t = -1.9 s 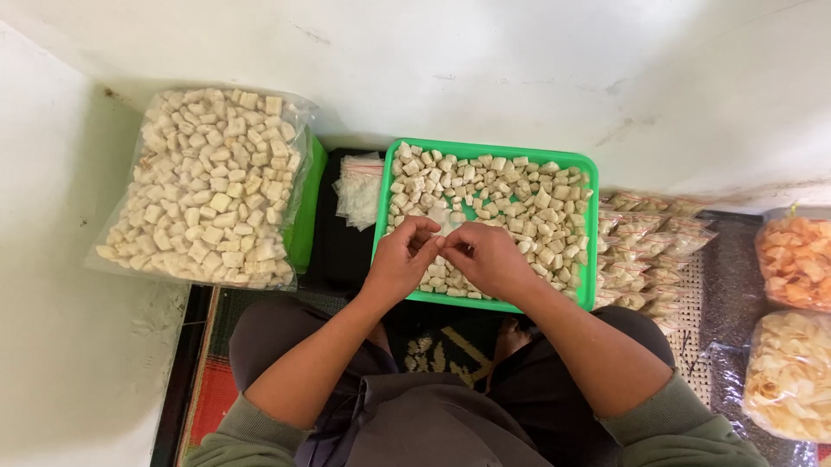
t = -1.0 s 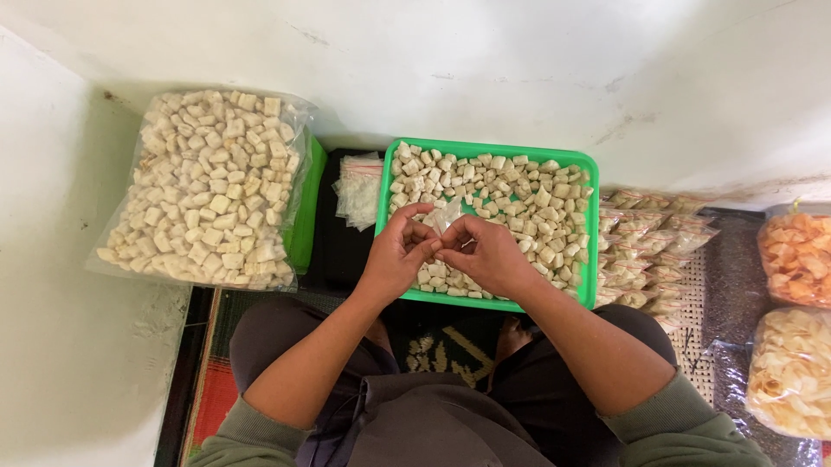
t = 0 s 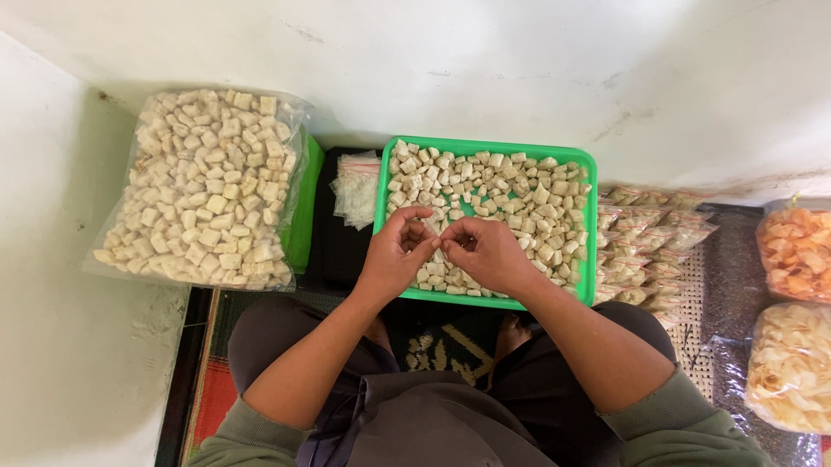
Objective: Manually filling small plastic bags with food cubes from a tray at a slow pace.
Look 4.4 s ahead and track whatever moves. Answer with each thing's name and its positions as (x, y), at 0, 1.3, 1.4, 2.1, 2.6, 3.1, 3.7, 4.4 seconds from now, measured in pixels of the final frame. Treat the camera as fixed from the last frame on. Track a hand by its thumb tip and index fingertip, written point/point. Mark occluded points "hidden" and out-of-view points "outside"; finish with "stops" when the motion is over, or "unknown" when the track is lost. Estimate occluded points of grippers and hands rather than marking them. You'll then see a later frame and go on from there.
right hand: (450, 249)/(445, 244) (443, 258)/(447, 249) (444, 255)/(450, 249) (446, 257)/(450, 252) (444, 256)/(447, 247) (448, 250)/(446, 250) (445, 254)/(446, 254) (447, 269)/(450, 259)

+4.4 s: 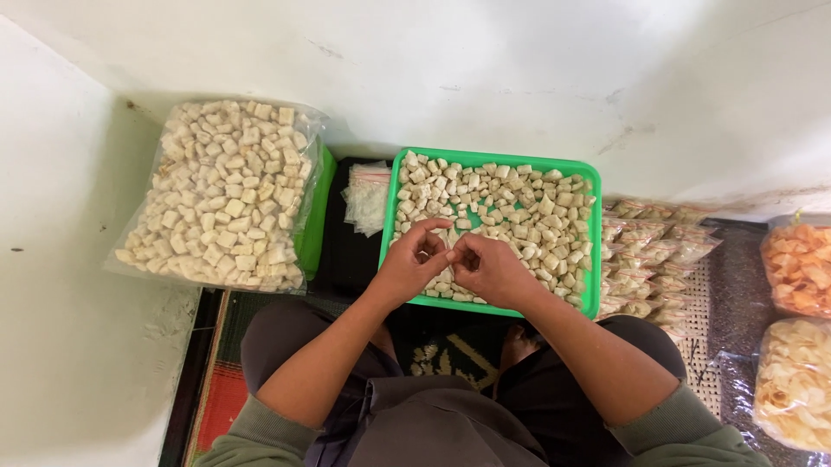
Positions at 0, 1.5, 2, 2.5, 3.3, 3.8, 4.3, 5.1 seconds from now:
left hand: (452, 255)/(448, 226) (448, 251)/(443, 246) (451, 255)/(446, 247) (452, 255)/(451, 248) (451, 262)/(449, 249) (453, 262)/(453, 249) (451, 260)/(451, 249) (442, 266)/(450, 241)
right hand: (454, 275)/(457, 265) (459, 264)/(457, 252) (458, 258)/(464, 263) (463, 266)/(470, 271) (468, 269)/(468, 271) (465, 264)/(471, 271) (462, 268)/(471, 274) (470, 263)/(456, 260)

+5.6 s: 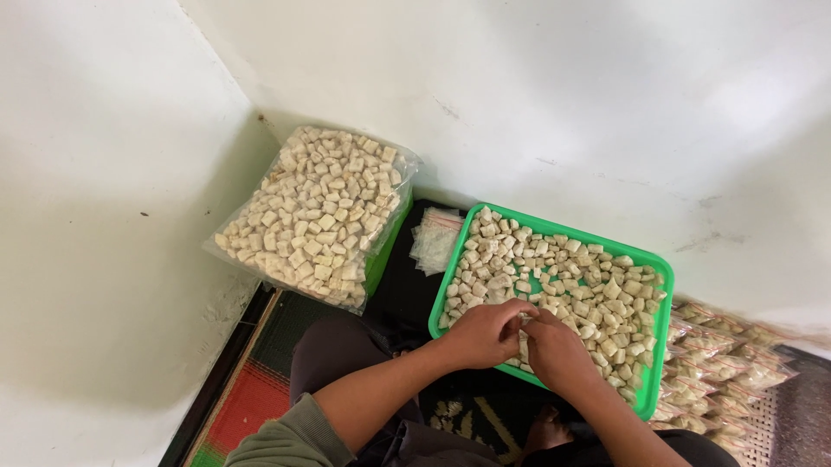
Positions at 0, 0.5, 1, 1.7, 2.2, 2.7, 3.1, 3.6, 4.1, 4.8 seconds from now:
small clear zip bag: (526, 324) (528, 326) (526, 324) (524, 326) (513, 316) (497, 300) (498, 301) (503, 317) stops
pale food cube: hidden hidden hidden hidden hidden hidden (542, 308) (518, 314) (509, 318) (502, 320)
left hand: (510, 342)/(532, 316) (511, 348)/(537, 317) (519, 350)/(543, 298) (511, 348)/(532, 307) (507, 333)/(511, 305) (497, 314)/(496, 286) (497, 313)/(498, 285) (503, 334)/(508, 305) (512, 338)/(509, 309) (516, 345)/(504, 314)
right hand: (531, 340)/(521, 333) (528, 343)/(526, 342) (516, 334)/(511, 327) (513, 341)/(514, 343) (560, 318)/(552, 304) (545, 343)/(536, 327) (543, 320)/(547, 302) (524, 324)/(527, 310) (520, 330)/(526, 319) (518, 331)/(514, 318)

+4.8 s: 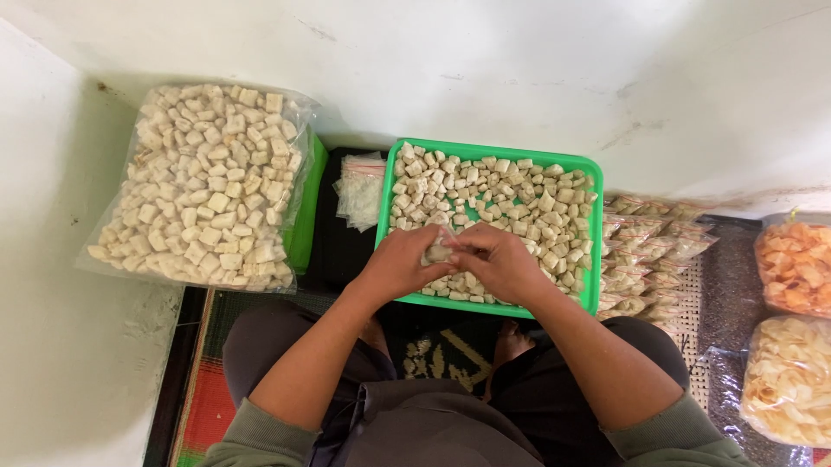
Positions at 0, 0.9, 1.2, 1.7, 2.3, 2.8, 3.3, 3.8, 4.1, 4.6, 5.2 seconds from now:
small clear zip bag: (440, 248) (452, 228) (448, 232) (446, 232) (448, 227) (448, 229) (449, 227) (434, 203) stops
pale food cube: (438, 253) (446, 237) (441, 240) (438, 242) (445, 243) (434, 241) (435, 232) (412, 217) stops
left hand: (456, 274)/(439, 246) (429, 223)/(429, 215) (427, 223)/(429, 219) (424, 218)/(429, 207) (436, 236)/(430, 198) (430, 223)/(427, 201) (440, 241)/(429, 200) (417, 217)/(401, 180) (414, 216)/(396, 180) stops
right hand: (455, 259)/(449, 247) (470, 237)/(463, 221) (470, 245)/(454, 238) (471, 241)/(452, 245) (473, 239)/(454, 231) (465, 253)/(447, 244) (475, 247)/(448, 243) (511, 222)/(503, 211) (479, 253)/(472, 233) (487, 250)/(475, 246) (469, 236)/(469, 228)

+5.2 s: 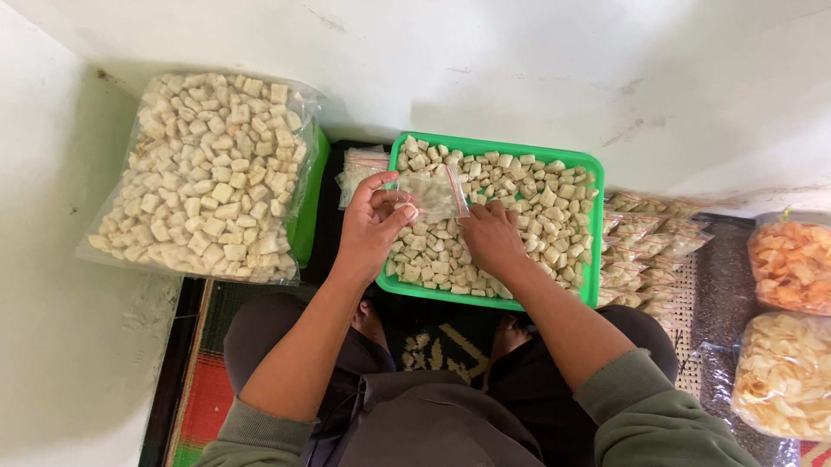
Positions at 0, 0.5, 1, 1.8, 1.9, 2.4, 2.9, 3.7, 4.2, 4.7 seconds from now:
small clear zip bag: (431, 195) (430, 194) (430, 201) (433, 200) (431, 200) (431, 201) (432, 214) (434, 216) (439, 216) (445, 209)
pale food cube: hidden hidden (467, 205) (478, 200) (470, 209) (471, 206) (457, 221) (457, 222) hidden hidden
left hand: (412, 207)/(393, 173) (413, 207)/(395, 175) (417, 214)/(403, 182) (415, 212)/(403, 179) (416, 212)/(403, 178) (413, 213)/(403, 179) (412, 216)/(420, 182) (423, 220)/(423, 200) (430, 219)/(431, 202) (441, 223)/(435, 199)
right hand: (467, 231)/(467, 223) (466, 226)/(463, 214) (468, 219)/(474, 198) (481, 214)/(487, 196) (477, 219)/(479, 202) (477, 215)/(482, 204) (464, 229)/(455, 209) (462, 229)/(458, 206) (458, 224)/(455, 221) (460, 216)/(462, 218)

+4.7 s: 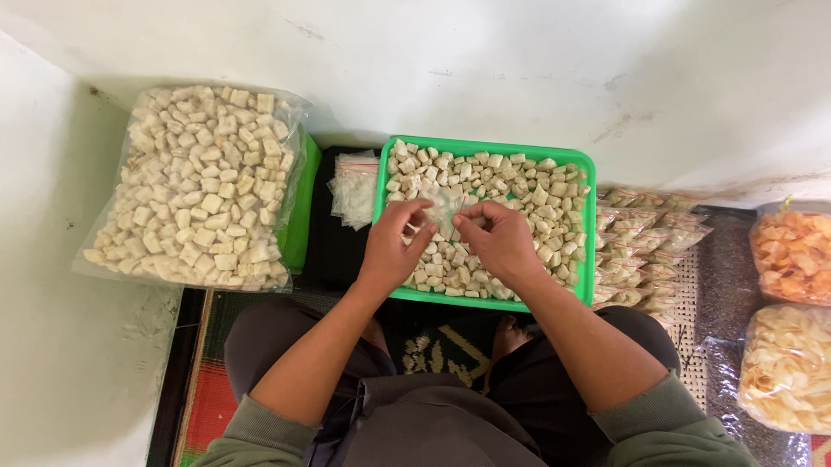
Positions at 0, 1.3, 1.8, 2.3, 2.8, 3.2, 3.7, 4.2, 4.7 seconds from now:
pale food cube: hidden hidden hidden hidden hidden hidden (447, 229) (443, 226) (430, 234)
left hand: (437, 226)/(431, 203) (444, 243)/(445, 221) (437, 243)/(442, 220) (437, 243)/(443, 225) (426, 232)/(429, 213) (423, 230)/(423, 210) (427, 232)/(427, 209) (441, 240)/(441, 213) (411, 206)/(404, 189)
right hand: (456, 219)/(459, 221) (446, 234)/(445, 235) (451, 235)/(453, 237) (450, 233)/(452, 241) (464, 231)/(465, 232) (471, 230)/(453, 208) (453, 238)/(448, 218) (451, 233)/(453, 218) (464, 227)/(465, 217)

